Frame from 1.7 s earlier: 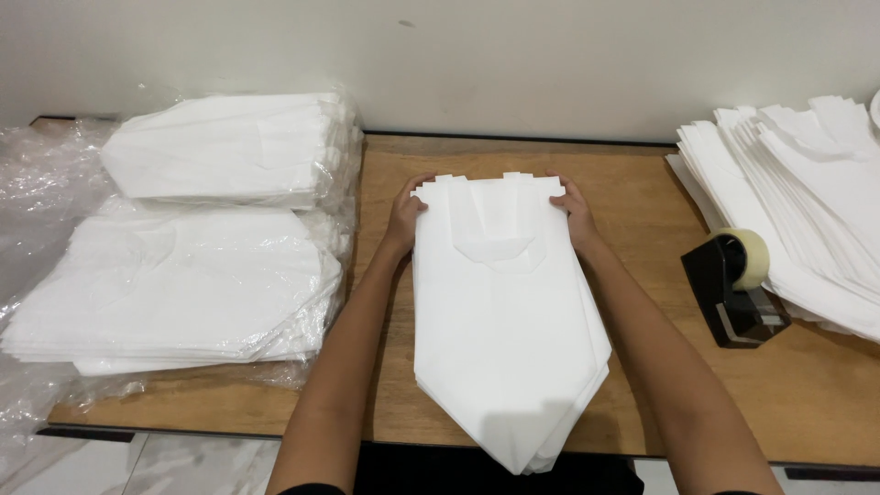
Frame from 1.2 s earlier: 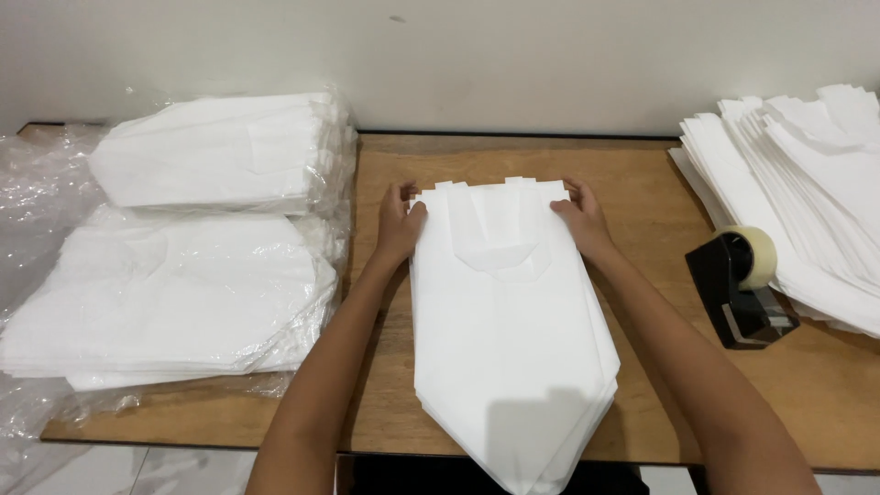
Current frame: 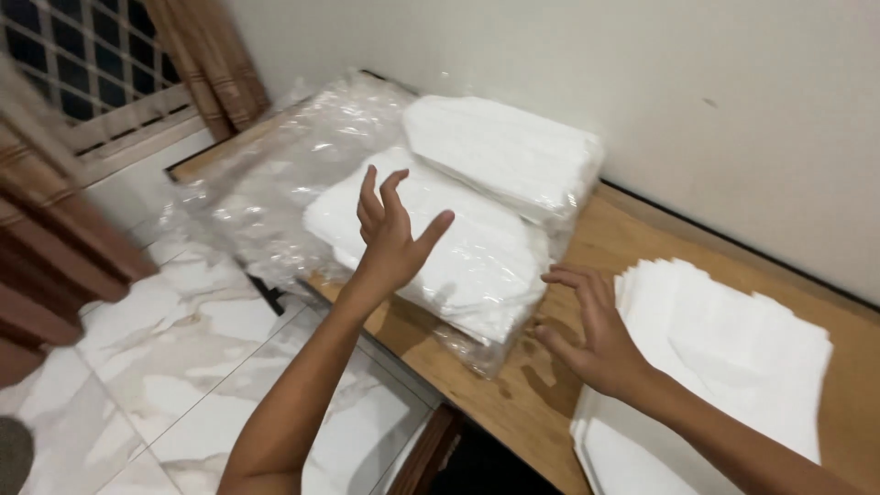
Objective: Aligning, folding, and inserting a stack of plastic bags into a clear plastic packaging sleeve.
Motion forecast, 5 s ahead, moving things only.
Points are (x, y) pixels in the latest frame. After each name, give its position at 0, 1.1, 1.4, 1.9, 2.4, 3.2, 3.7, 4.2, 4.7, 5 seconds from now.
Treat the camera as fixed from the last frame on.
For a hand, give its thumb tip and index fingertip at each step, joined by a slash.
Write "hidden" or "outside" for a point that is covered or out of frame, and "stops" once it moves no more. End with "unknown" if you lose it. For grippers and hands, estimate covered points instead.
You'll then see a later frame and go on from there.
stack of white bags: (715, 378) (715, 378) (715, 378) (715, 378) (715, 378) (715, 378) (715, 378) (793, 380) (785, 382) (815, 387)
clear plastic sleeve: (282, 179) (254, 74) (210, 41) (305, 55) (472, 129) (571, 261) (601, 236) stops
left hand: (454, 215)/(407, 174) (245, 89)/(237, 80) (69, 58)/(120, 78) (220, 29)/(263, 57) (277, 46)/(258, 47) (546, 93)/(532, 64) (743, 305)/(731, 281) (698, 311)/(642, 296) (682, 304)/(617, 284) (719, 320)/(651, 295)
right hand: (535, 331)/(543, 279) (214, 133)/(227, 83) (243, 43)/outside outside (549, 269)/(545, 216) outside (843, 365)/(870, 346) (820, 383)/(817, 386) (811, 364)/(802, 371) (830, 375)/(811, 380)

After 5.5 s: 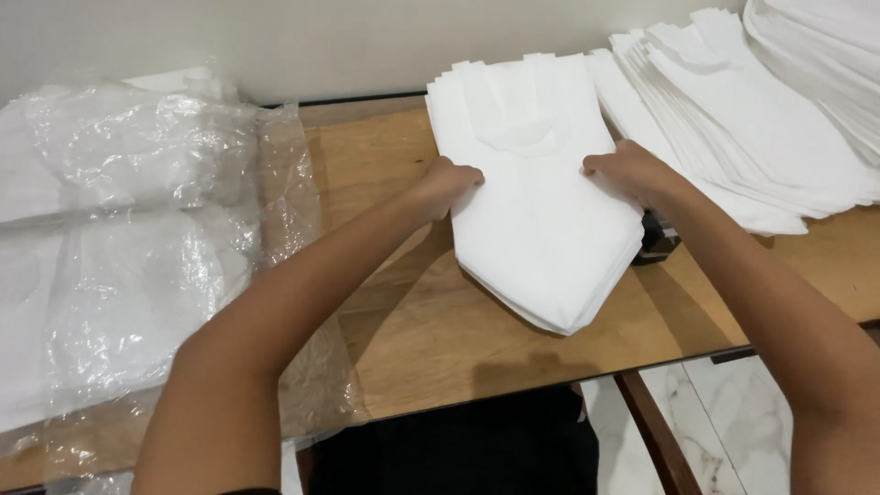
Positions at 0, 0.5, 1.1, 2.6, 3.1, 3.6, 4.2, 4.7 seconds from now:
stack of white bags: (533, 186) (541, 197) (527, 213) stops
clear plastic sleeve: (186, 275) (186, 275) (186, 275) (330, 244) (286, 104) (340, 198) (354, 212) (349, 214)
left hand: (480, 183)/(455, 171) (490, 188)/(460, 181) (396, 326)/(358, 315) (369, 358)/(395, 292) unknown
right hand: (586, 173)/(612, 159) (589, 184)/(612, 155) (429, 314)/(423, 287) (441, 268)/(427, 228) (415, 220)/(448, 132) (442, 204)/(439, 184) (444, 221)/(462, 200) (443, 266)/(478, 208)

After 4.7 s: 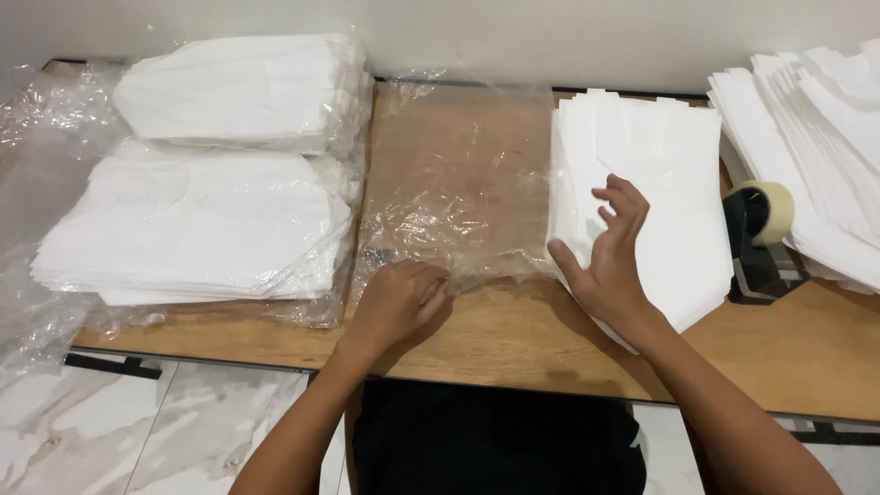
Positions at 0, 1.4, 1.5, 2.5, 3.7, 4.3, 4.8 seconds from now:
left hand: (446, 290)/(450, 281) (396, 185)/(396, 184) (409, 193)/(404, 191) (451, 278)/(439, 274) (463, 176)/(451, 137) (453, 166)/(440, 133) (459, 177)/(445, 169)
right hand: (546, 250)/(596, 201) (475, 301)/(464, 289) (465, 307)/(456, 275) (469, 295)/(490, 297) (467, 186)/(483, 173) (459, 164)/(503, 128) (463, 171)/(476, 161)

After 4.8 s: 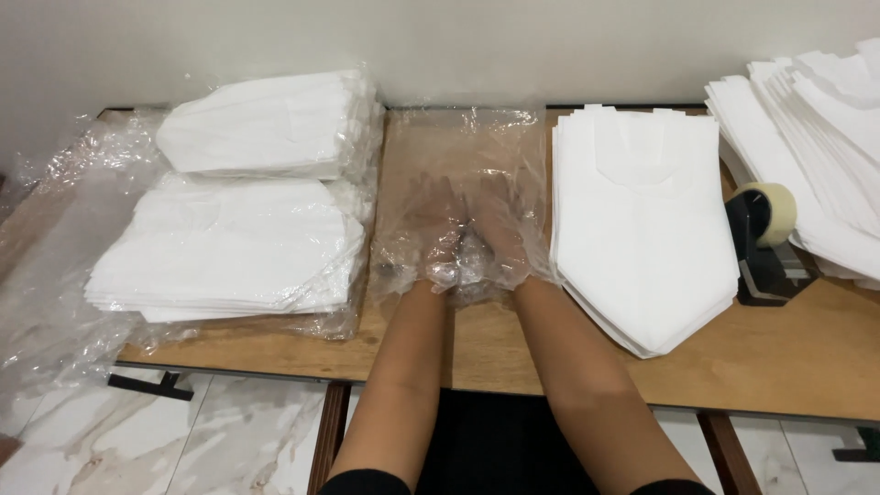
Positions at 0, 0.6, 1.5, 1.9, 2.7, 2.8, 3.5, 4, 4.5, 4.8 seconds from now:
left hand: (462, 202)/(449, 194) (453, 172)/(437, 171) (475, 175)/(471, 173) (469, 166)/(472, 166) (463, 186)/(451, 176) (479, 185)/(452, 161) (477, 193)/(450, 168) (498, 204)/(470, 174) (493, 280)/(490, 255) (488, 280)/(499, 239)
right hand: (467, 195)/(480, 185) (470, 185)/(481, 175) (524, 180)/(517, 165) (531, 205)/(518, 189) (463, 301)/(451, 297) (462, 315)/(452, 311) (519, 302)/(512, 296) (530, 331)/(513, 311) (502, 320)/(509, 327) (501, 325)/(507, 327)

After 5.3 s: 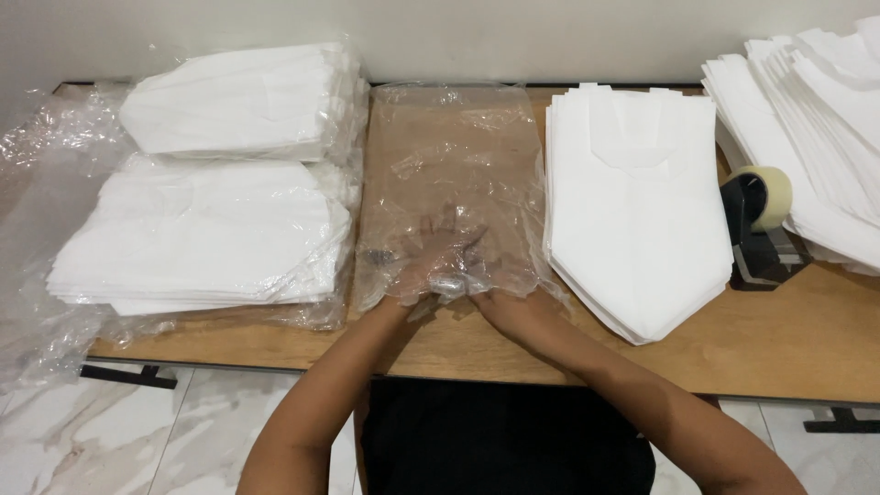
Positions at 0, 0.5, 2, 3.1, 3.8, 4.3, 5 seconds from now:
stack of white bags: (637, 206) (637, 206) (637, 206) (637, 206) (638, 205) (619, 184) (619, 184)
single white bag: hidden hidden hidden hidden (631, 204) (642, 204) (619, 171)
left hand: (459, 260)/(459, 218) (481, 263)/(469, 216) (437, 365)/(426, 322) (524, 365)/(518, 348) (585, 189)/(554, 173) (585, 171)/(558, 141) (541, 127)/(568, 129)
right hand: (452, 285)/(473, 277) (462, 283)/(459, 275) (464, 316)/(480, 312) (552, 359)/(548, 359) (665, 215)/(713, 186) (701, 195)/(746, 174) (705, 158)/(719, 118)

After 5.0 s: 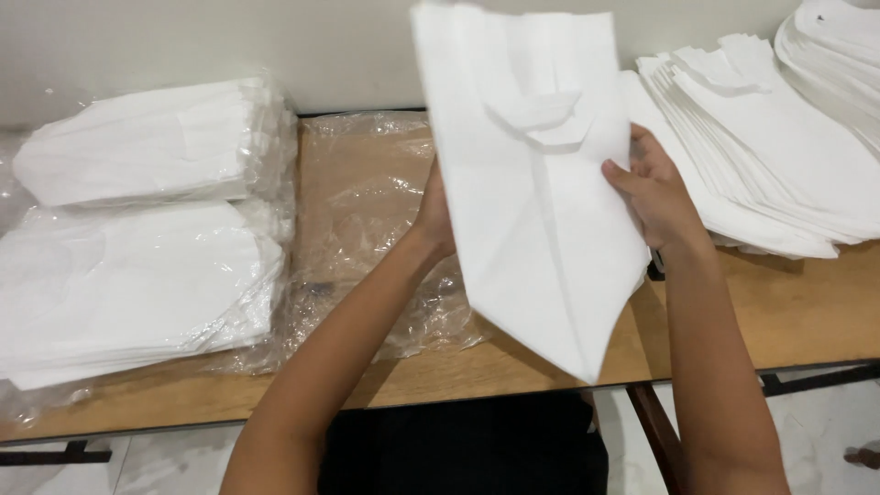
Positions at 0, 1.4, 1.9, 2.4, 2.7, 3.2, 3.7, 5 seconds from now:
single white bag: (536, 186) (433, 260) (462, 281) (466, 284) (463, 291) (473, 281) (472, 283) (439, 287)
left hand: (460, 151)/(487, 150) (322, 300)/(321, 289) (372, 342)/(375, 306) (379, 344)/(398, 327) (368, 345)/(362, 294) (373, 342)/(344, 291) (373, 342)/(378, 314) (381, 353)/(384, 312)
right hand: (606, 169)/(613, 132) (497, 229)/(480, 212) (415, 334)/(395, 299) (531, 245)/(537, 206) (431, 308)/(422, 271) (535, 258)/(553, 216) (429, 300)/(424, 265) (429, 400)/(450, 370)

